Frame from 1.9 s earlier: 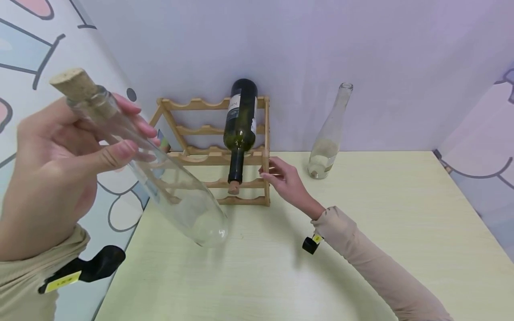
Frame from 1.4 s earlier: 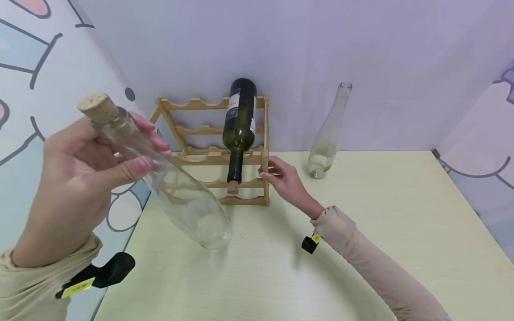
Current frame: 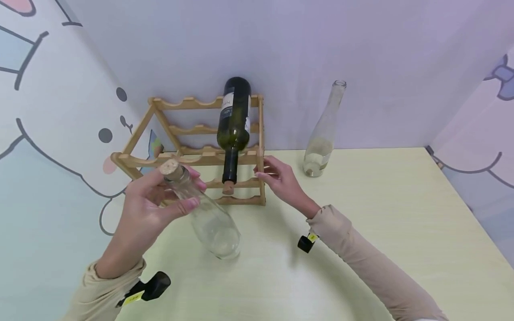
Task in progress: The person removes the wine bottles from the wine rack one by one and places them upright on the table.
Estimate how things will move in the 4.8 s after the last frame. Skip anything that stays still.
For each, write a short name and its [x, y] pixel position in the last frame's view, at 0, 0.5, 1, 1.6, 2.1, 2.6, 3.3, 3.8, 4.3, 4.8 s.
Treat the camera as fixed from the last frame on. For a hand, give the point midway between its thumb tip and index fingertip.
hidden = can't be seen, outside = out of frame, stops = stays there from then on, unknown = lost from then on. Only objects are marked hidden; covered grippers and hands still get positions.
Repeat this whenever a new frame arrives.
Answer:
left hand: [194, 190] [205, 196] [206, 202] [205, 204] [202, 206] [166, 193] [129, 173] [102, 165] [108, 157] [116, 156]
right hand: [254, 169] [254, 168] [254, 168] [254, 168] [255, 168] [267, 169] [253, 197] [228, 221] [205, 220] [197, 218]

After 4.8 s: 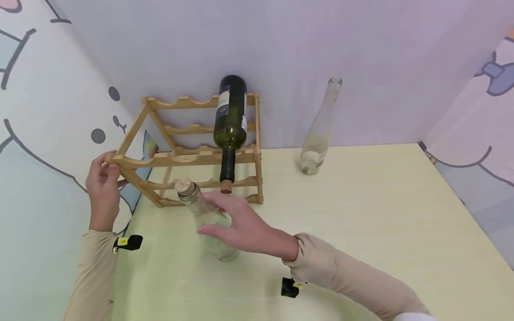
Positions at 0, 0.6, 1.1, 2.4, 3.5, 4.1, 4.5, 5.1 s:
clear glass bottle with cork: [210, 224] [217, 224] [236, 215] [285, 194] [328, 176] [345, 161] [350, 154] [355, 145]
right hand: [195, 218] [205, 226] [231, 220] [282, 188] [336, 165] [354, 148] [360, 138] [367, 125]

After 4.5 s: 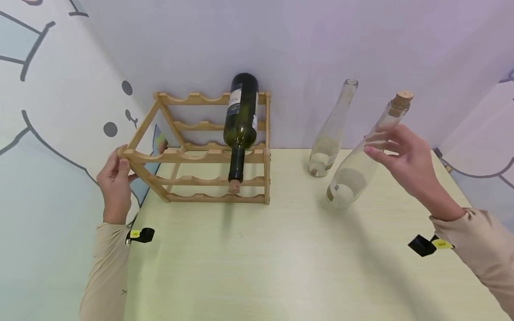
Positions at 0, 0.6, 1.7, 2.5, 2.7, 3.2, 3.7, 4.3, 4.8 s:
clear glass bottle with cork: [363, 159] [369, 149] [370, 137] [368, 136] [366, 136] [368, 138] stops
left hand: [121, 151] [120, 151] [120, 151] [121, 152] [120, 153] [121, 152] [116, 153] stops
right hand: [375, 143] [382, 130] [384, 116] [382, 114] [380, 115] [383, 116] [395, 119] [379, 136] [359, 144]

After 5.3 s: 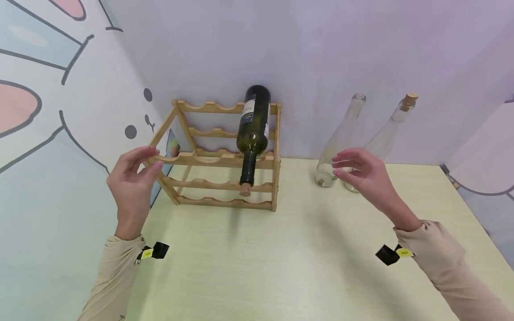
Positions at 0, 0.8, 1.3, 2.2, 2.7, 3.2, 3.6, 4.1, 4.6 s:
dark green wine bottle: [252, 134] [252, 134] [252, 134] [252, 134] [253, 133] [252, 132] [251, 127] [253, 116] [248, 118]
left hand: [151, 156] [192, 163] [217, 163] [247, 168] [252, 172] [251, 169] [253, 157] [255, 133] [243, 116]
right hand: [340, 164] [305, 172] [287, 172] [270, 175] stops

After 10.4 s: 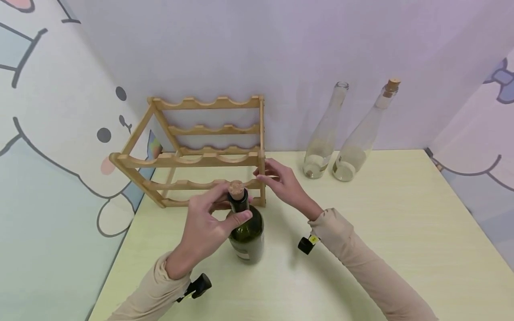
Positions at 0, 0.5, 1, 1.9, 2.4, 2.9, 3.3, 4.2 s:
dark green wine bottle: [245, 226] [246, 230] [244, 232] [244, 233] [244, 233] [244, 232] [245, 232] [270, 229]
left hand: [249, 204] [250, 211] [247, 214] [201, 195] [163, 183] [109, 165] [123, 155] [125, 157]
right hand: [256, 173] [255, 172] [257, 173] [256, 208] [243, 220] [231, 221] [232, 220] [264, 220]

